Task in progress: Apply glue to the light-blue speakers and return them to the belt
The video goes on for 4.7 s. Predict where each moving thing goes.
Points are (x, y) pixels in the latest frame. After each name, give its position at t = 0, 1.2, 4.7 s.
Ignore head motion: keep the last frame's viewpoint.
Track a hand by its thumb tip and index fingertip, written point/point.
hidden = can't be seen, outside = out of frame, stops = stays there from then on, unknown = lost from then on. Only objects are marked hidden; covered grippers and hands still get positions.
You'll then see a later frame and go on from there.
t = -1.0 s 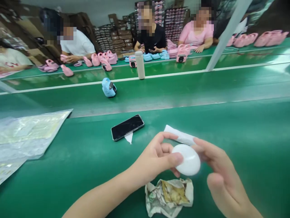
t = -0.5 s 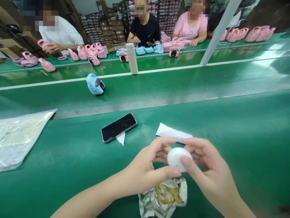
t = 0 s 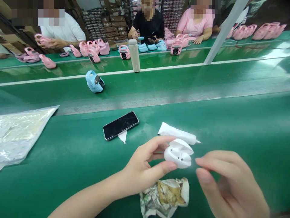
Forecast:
white oval earbud case: (179, 154) (177, 166) hidden
white earbud: (181, 159) (198, 175) hidden
smartphone in a clear case: (121, 125) (121, 125) (114, 128)
left hand: (176, 167)/(179, 140) (177, 174)/(183, 157) (116, 116)/(111, 121)
right hand: (199, 164)/(195, 161) (189, 178)/(189, 164) unknown

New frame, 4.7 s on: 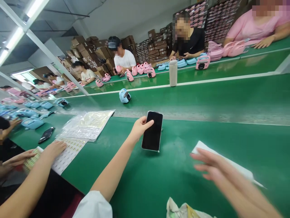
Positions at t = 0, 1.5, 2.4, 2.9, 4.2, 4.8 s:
smartphone in a clear case: (153, 131) (179, 136) (175, 137) (182, 141) (182, 141) (147, 137)
white paper scrap: (155, 140) (155, 140) (155, 140) (155, 140) (155, 140) (168, 100)
left hand: (155, 121)/(151, 125) (161, 128)/(179, 127) (165, 127)/(179, 127) (175, 132)/(182, 131) (179, 152)/(180, 128) (148, 135)/(152, 127)

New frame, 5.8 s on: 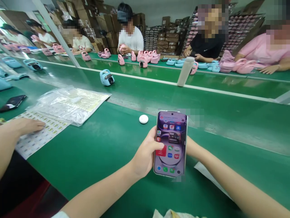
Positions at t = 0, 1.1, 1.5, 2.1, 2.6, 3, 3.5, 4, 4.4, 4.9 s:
smartphone in a clear case: (170, 144) (172, 151) (172, 151) (165, 143) (167, 146) (168, 147) (169, 148) stops
left hand: (167, 144)/(168, 127) (171, 155)/(168, 132) (170, 153)/(169, 133) (160, 141)/(160, 128) (161, 143)/(165, 131) (159, 140)/(165, 131) (161, 140)/(167, 133) stops
right hand: (162, 136)/(159, 130) (184, 128)/(181, 115) (187, 128)/(183, 116) (173, 161)/(180, 136) (180, 154)/(184, 131) (178, 153)/(173, 138) (178, 153)/(173, 142) (180, 152)/(176, 141) (180, 154)/(176, 150) (175, 162)/(177, 138)

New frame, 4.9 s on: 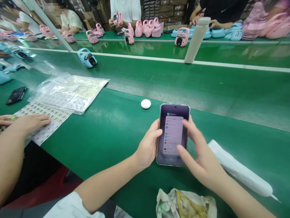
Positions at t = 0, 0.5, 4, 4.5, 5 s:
smartphone in a clear case: (174, 135) (176, 140) (156, 140) (163, 142) (180, 141)
left hand: (163, 128)/(170, 119) (169, 134)/(174, 122) (146, 120)/(156, 111) (154, 123)/(162, 114) (173, 123)/(177, 113)
right hand: (179, 148)/(181, 124) (189, 139)/(201, 114) unknown

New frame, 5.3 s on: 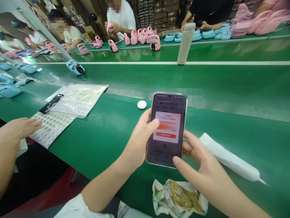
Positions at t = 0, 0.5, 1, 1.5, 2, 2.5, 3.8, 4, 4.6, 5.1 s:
smartphone in a clear case: (166, 131) (169, 131) (169, 134) (170, 134) (165, 131) (167, 137) (169, 134) (175, 129) (169, 122) (156, 110)
left hand: (159, 117)/(164, 109) (160, 128)/(163, 111) (158, 127)/(164, 112) (159, 127)/(164, 113) (157, 123)/(159, 112) (163, 127)/(166, 117) (163, 125)/(165, 114) (168, 126)/(170, 112) (162, 113)/(163, 105) (152, 101)/(153, 99)
right hand: (174, 154)/(172, 130) (171, 147)/(174, 125) (184, 150)/(178, 131) (181, 148)/(177, 129) (173, 160)/(185, 125) (178, 127)/(185, 104) (183, 129)/(180, 116) (185, 121)/(194, 105) (181, 120)/(179, 113) (174, 101)/(174, 98)

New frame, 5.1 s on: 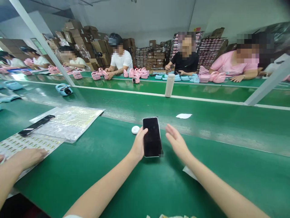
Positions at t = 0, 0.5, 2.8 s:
white oval earbud case: (135, 130) (135, 130) (192, 149)
white earbud: (149, 140) (149, 140) (242, 188)
smartphone in a clear case: (152, 137) (115, 135) (142, 148)
white paper scrap: (184, 116) (162, 117) (143, 139)
left hand: (149, 129)/(149, 127) (118, 128)/(118, 127) (194, 159)/(186, 140)
right hand: (166, 129)/(166, 126) (165, 121)/(166, 121) (230, 191)/(228, 185)

